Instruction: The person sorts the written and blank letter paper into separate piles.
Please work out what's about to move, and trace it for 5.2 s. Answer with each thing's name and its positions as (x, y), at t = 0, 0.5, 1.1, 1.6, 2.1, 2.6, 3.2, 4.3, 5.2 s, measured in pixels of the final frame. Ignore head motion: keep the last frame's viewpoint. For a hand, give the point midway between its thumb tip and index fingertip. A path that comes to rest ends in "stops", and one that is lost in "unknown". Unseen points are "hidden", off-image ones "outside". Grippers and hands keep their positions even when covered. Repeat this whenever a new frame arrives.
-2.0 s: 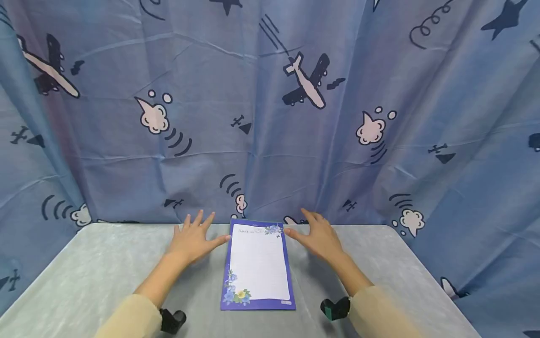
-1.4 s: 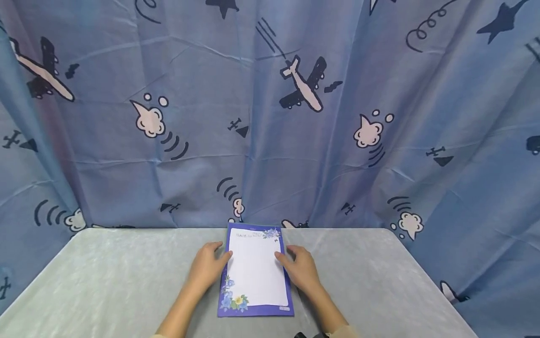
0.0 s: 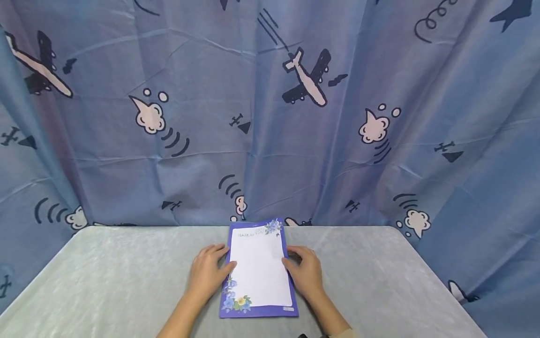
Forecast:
purple-bordered written letter paper: (257, 268) (257, 266) (259, 264) (262, 263) (272, 256) (285, 247) (322, 232) (329, 246) (326, 260)
left hand: (241, 254) (242, 255) (242, 252) (243, 250) (249, 242) (259, 232) (294, 215) (306, 232) (303, 251)
right hand: (294, 253) (293, 254) (296, 250) (299, 247) (309, 239) (325, 228) (362, 216) (369, 230) (358, 247)

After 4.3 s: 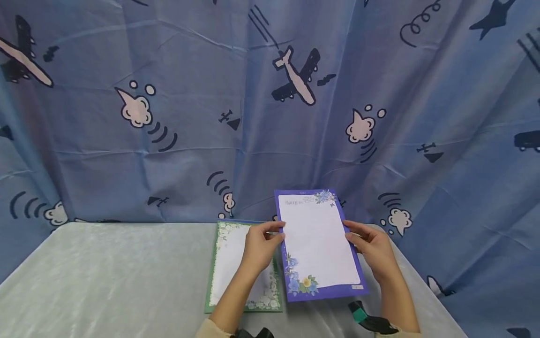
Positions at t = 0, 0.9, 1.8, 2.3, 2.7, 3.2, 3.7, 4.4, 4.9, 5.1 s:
purple-bordered written letter paper: (316, 242) (312, 256) (309, 261) stops
left hand: (293, 229) (290, 248) (288, 255) (290, 257) (290, 255) (292, 255) (292, 255) (294, 247) (272, 241) (252, 242)
right hand: (354, 227) (344, 244) (340, 248) (338, 250) (338, 250) (338, 250) (340, 250) (342, 252) (325, 236) (312, 235)

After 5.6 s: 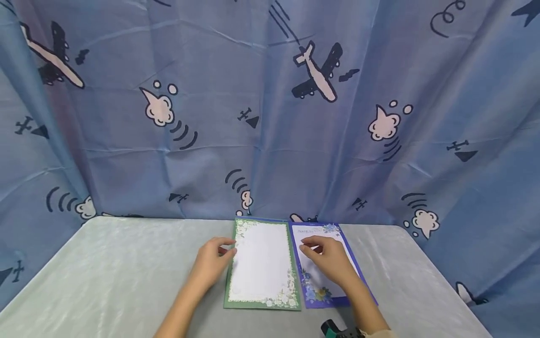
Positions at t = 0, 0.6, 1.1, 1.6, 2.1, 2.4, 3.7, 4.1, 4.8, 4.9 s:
green-bordered blank letter paper: (262, 263) (262, 263) (262, 263) (262, 262) (263, 262) (262, 262) (259, 255) (258, 251) (242, 239) (236, 237)
left hand: (244, 247) (243, 249) (243, 255) (246, 258) (246, 259) (244, 258) (242, 249) (240, 241) (220, 221) (213, 218)
right hand: (309, 243) (301, 252) (298, 256) (297, 255) (297, 256) (299, 254) (296, 250) (297, 244) (286, 227) (280, 225)

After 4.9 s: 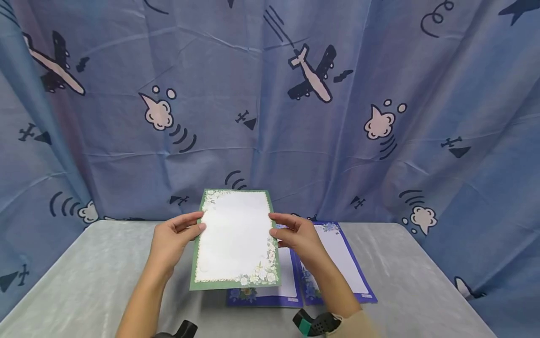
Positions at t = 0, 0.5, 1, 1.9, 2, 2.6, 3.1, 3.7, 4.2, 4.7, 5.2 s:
green-bordered blank letter paper: (236, 237) (205, 224) (196, 230) (194, 251) (194, 253) (195, 261) stops
left hand: (213, 218) (182, 211) (174, 215) (178, 233) (178, 234) (178, 244) (179, 249) (180, 251) (179, 248) (200, 240) (242, 250)
right hand: (279, 224) (250, 218) (240, 227) (233, 245) (232, 247) (232, 255) (232, 255) (231, 255) (232, 250) (254, 231) (275, 236)

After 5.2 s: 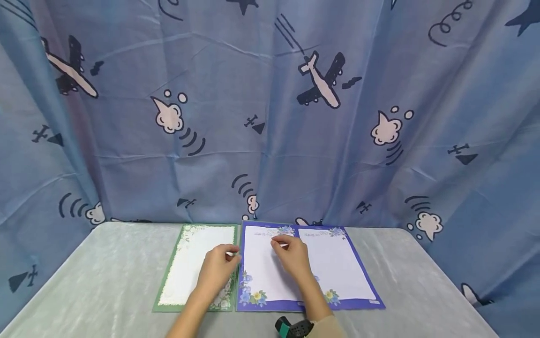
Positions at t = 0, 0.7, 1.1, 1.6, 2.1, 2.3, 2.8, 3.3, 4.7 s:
purple-bordered written letter paper: (272, 265) (272, 265) (272, 264) (272, 264) (272, 263) (272, 261) (273, 260) (273, 259) (293, 246)
left hand: (249, 253) (253, 257) (256, 262) (256, 263) (256, 263) (255, 262) (255, 258) (256, 257) (271, 240)
right hand: (282, 240) (309, 250) (307, 255) (306, 257) (306, 257) (307, 256) (309, 255) (310, 253) (333, 234)

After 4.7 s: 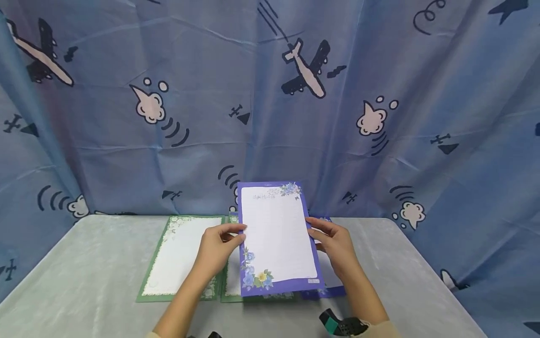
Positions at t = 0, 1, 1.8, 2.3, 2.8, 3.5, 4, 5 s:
purple-bordered written letter paper: (277, 237) (319, 234) (320, 250) (318, 255) stops
left hand: (256, 232) (298, 227) (303, 245) (302, 252) (302, 254) (302, 255) (305, 253) (256, 243)
right hand: (318, 224) (358, 222) (358, 238) (354, 245) (352, 246) (350, 246) (351, 247) (311, 235)

